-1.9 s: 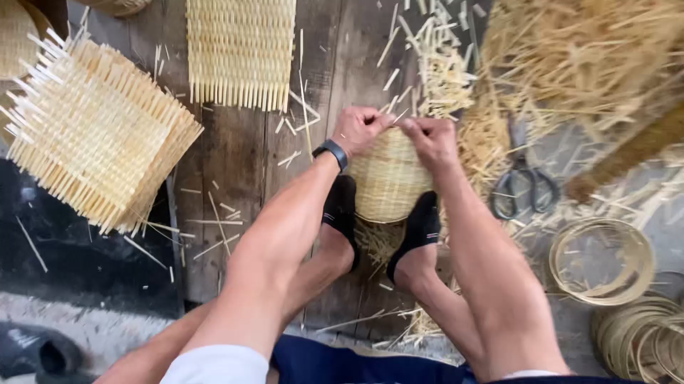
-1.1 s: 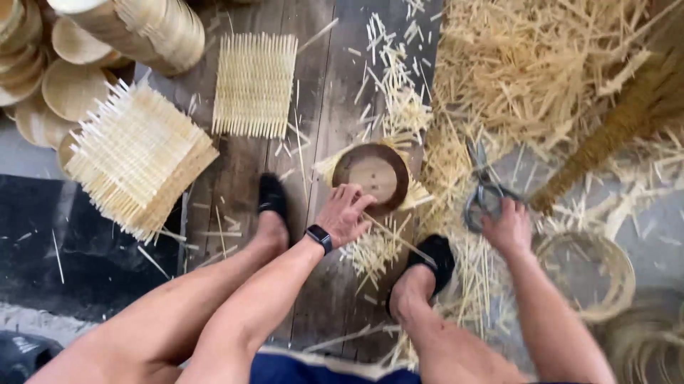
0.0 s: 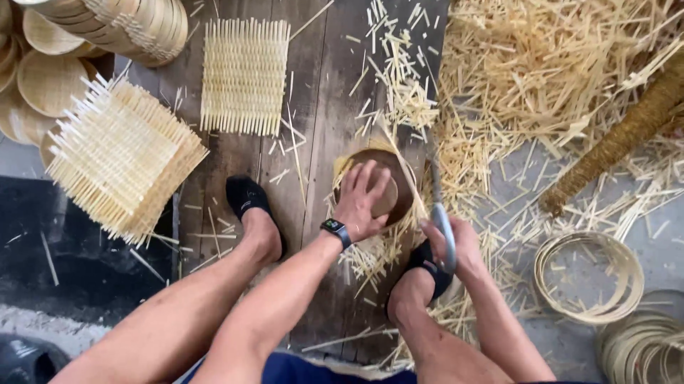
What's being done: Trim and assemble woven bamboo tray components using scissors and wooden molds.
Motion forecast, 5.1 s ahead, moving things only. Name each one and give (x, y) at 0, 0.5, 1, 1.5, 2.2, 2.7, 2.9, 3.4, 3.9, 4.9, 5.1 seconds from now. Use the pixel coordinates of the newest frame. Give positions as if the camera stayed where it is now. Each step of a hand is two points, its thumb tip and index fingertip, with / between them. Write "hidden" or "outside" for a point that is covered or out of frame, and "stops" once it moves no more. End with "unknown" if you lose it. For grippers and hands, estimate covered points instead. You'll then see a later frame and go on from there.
metal scissors: (440, 211) (438, 193) (451, 198) (457, 194) (454, 201) (449, 196) (440, 191) (442, 194) (445, 190) (482, 182) (499, 189)
round wooden mold: (374, 188) (377, 184) (377, 189) (383, 187) (381, 195) (378, 193) (381, 196) (373, 195) (373, 191) (379, 199) (382, 211)
woven bamboo tray piece: (374, 188) (377, 186) (377, 190) (383, 189) (381, 196) (378, 194) (381, 197) (373, 197) (373, 192) (379, 199) (382, 211)
left hand: (386, 217)/(383, 167) (389, 211)/(382, 161) (372, 219)/(403, 176) (395, 221)/(391, 167) (390, 223)/(396, 173) (397, 221)/(382, 164) (393, 223)/(395, 169) (378, 226)/(400, 184) (397, 224)/(381, 165) (401, 223)/(384, 169) (382, 168)/(370, 150)
right hand: (422, 227)/(429, 238) (443, 208)/(469, 201) (462, 208)/(476, 202) (468, 210)/(481, 202) (465, 213)/(476, 210) (463, 208)/(473, 202) (447, 207)/(467, 192) (450, 206)/(470, 205) (459, 206)/(468, 200) (472, 204)/(494, 209) (435, 211)/(445, 210)

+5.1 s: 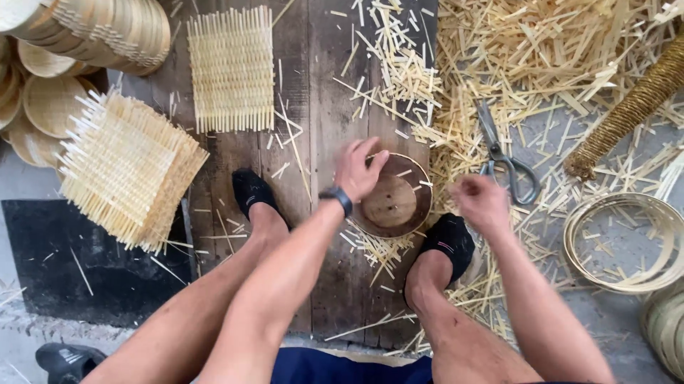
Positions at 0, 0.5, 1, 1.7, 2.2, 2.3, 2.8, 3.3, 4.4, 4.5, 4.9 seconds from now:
round wooden mold: (390, 196) (385, 198) (398, 204) (398, 189) (410, 188) (415, 187) (476, 198) (443, 202) hidden hidden hidden
woven bamboo tray piece: (390, 196) (385, 198) (398, 204) (398, 189) (400, 172) (405, 172) (368, 203) outside hidden hidden hidden
woven bamboo tray piece: (231, 69) (231, 69) (231, 69) (231, 69) (231, 69) (231, 69) (231, 69) (231, 69) (394, 189) (394, 181) (378, 173)
left hand: (385, 151)/(371, 135) (396, 154)/(393, 153) (362, 188)/(363, 185) (379, 221)/(378, 221) (373, 184)/(382, 165) (381, 186)/(385, 167) (330, 172)/(329, 185) (306, 101)/(268, 81) (339, 241)/(357, 215) (347, 234)/(358, 208) (339, 169)/(335, 160)
right hand: (447, 191)/(457, 188) (419, 185)/(424, 184) (434, 211)/(435, 211) (427, 211)/(425, 219) (395, 213)/(432, 173) (399, 212)/(434, 177) (503, 220)/(493, 180) (475, 215)/(461, 187) (484, 166)/(466, 178) (433, 189)/(436, 176) (420, 177)/(429, 169)

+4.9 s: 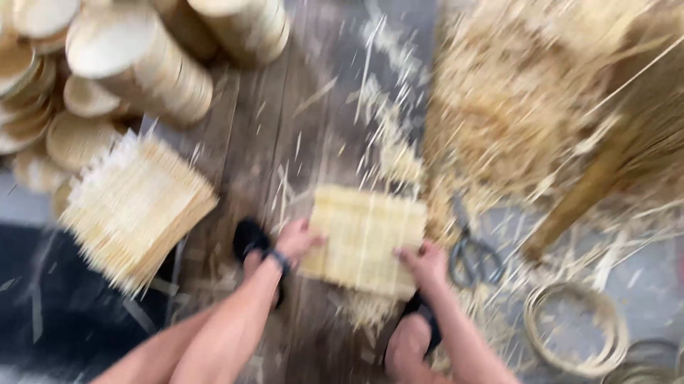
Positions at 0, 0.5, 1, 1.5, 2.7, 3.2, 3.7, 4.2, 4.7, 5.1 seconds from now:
woven bamboo tray piece: (363, 241) (371, 222) (370, 217) (375, 224) (375, 224) (375, 224) (375, 224) (375, 224) (372, 234) (379, 234)
bamboo rim hoop: hidden hidden hidden (608, 295) (403, 270) (391, 252) (382, 222) (375, 227) (381, 231) (387, 234)
left hand: (325, 235)/(322, 227) (366, 263)/(364, 268) (354, 254)/(354, 255) (425, 314)/(423, 303) (379, 198)/(378, 235) (365, 192)/(366, 212) (337, 194)/(341, 198) (336, 219)/(334, 218) (339, 227)/(335, 220) (348, 231)/(345, 225)
right hand: (396, 252)/(404, 246) (404, 234)/(409, 228) (513, 278)/(540, 280) (601, 295)/(601, 290) (399, 219)/(410, 209) (442, 212)/(439, 237) (424, 227)/(431, 222) (413, 230)/(422, 225) (416, 227)/(426, 223) (420, 233)/(427, 232)

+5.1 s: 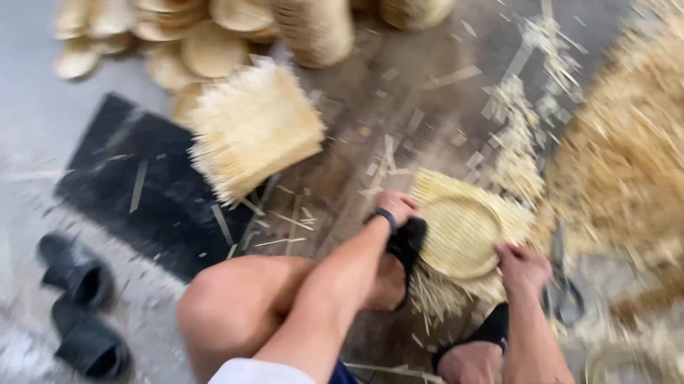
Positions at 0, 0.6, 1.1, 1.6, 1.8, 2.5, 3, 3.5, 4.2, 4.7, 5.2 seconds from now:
metal scissors: (559, 277) (559, 277) (559, 277) (559, 277) (559, 277) (559, 277) (544, 283) (586, 273) (510, 260) (513, 263) (540, 264)
round wooden mold: hidden hidden hidden hidden hidden (473, 216) (474, 229) (463, 223) (471, 226) stops
woven bamboo tray piece: (465, 234) (467, 230) (468, 222) (466, 212) (460, 219) (491, 223) (506, 228) (491, 221) stops
bamboo rim hoop: (460, 237) (456, 235) (457, 228) (452, 226) (447, 230) hidden hidden hidden hidden hidden hidden
left hand: (419, 219)/(417, 212) (428, 198)/(424, 190) (471, 188)/(473, 186) (468, 187)/(468, 190) (462, 184)/(456, 189) (452, 246)/(465, 241) (459, 258)/(505, 232) (449, 254)/(478, 212) (480, 254)/(477, 206) (476, 258)/(483, 209) (465, 260)/(482, 211)
right hand: (498, 249)/(503, 251) (495, 243)/(502, 248) (427, 263)/(424, 274) (480, 196)/(480, 198) (477, 194)/(472, 200) (571, 320)/(569, 321) (529, 306)/(536, 302) (536, 278)/(529, 278) (498, 275)/(524, 281) (518, 274)/(527, 277) (521, 279)/(538, 290)

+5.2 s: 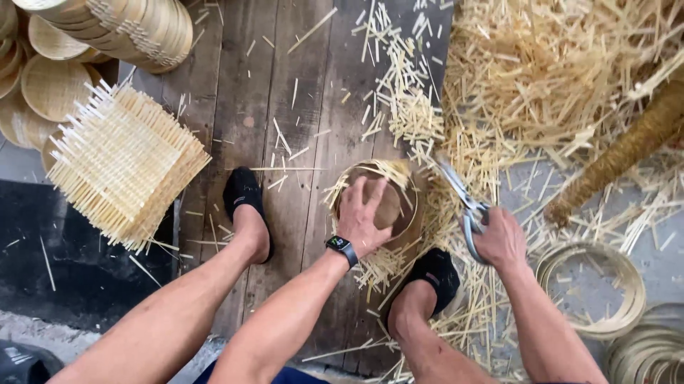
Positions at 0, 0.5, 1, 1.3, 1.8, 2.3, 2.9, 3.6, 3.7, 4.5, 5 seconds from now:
metal scissors: (469, 205) (446, 208) (439, 221) (451, 219) (440, 208) (432, 199) (438, 205) (437, 202) (439, 202) (491, 198) (483, 202)
round wooden mold: (378, 202) (374, 203) (381, 206) (383, 211) (379, 217) (377, 210) (375, 214) (377, 213) (376, 214) (381, 213) (377, 221)
woven bamboo tray piece: (376, 202) (374, 204) (380, 207) (382, 212) (377, 217) (375, 210) (375, 213) (377, 213) (376, 214) (381, 213) (377, 221)
left hand: (389, 233)/(385, 178) (359, 232)/(397, 200) (407, 229)/(378, 182) (396, 236)/(385, 185) (377, 245)/(396, 195) (390, 235)/(385, 184) (371, 247)/(394, 201) (383, 239)/(386, 186) (383, 241)/(387, 188) (400, 201)/(375, 159) (405, 181)/(396, 180)
right hand: (462, 223)/(484, 226) (430, 217)/(451, 231) (438, 240)/(467, 232) (454, 231)/(479, 232) (440, 219)/(467, 206) (444, 216)/(463, 203) (459, 221)/(469, 210) (454, 213)/(466, 204) (458, 214)/(469, 207) (483, 233)/(510, 226) (414, 215)/(415, 219)

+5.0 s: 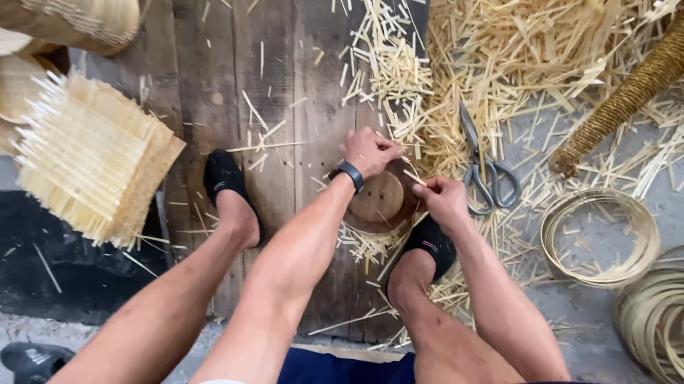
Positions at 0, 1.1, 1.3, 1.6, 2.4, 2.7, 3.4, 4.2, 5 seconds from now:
round wooden mold: (377, 196) (397, 191) (390, 184) (386, 195) (438, 216) (485, 232) (476, 228) (365, 190) (347, 190)
woven bamboo tray piece: (377, 196) (397, 193) (390, 184) (383, 191) (374, 189) (353, 170) (359, 101) outside hidden
square woven bamboo mat: hidden hidden hidden hidden hidden hidden hidden (103, 162) (220, 102)
left hand: (405, 151)/(395, 150) (359, 199)/(363, 195) (369, 208)/(371, 204) (349, 195)/(351, 182) (356, 149)/(364, 169) (330, 131)/(321, 155) (341, 142)/(347, 135) (219, 148)/(197, 118) (254, 165)/(251, 155)
right hand: (416, 188)/(418, 191) (425, 214)/(420, 211) (413, 209)/(411, 216) (415, 212)/(430, 205) (470, 203)/(443, 182) (535, 228)/(498, 194) (513, 223)/(493, 201) (418, 194)/(411, 195) (467, 169)/(439, 170)

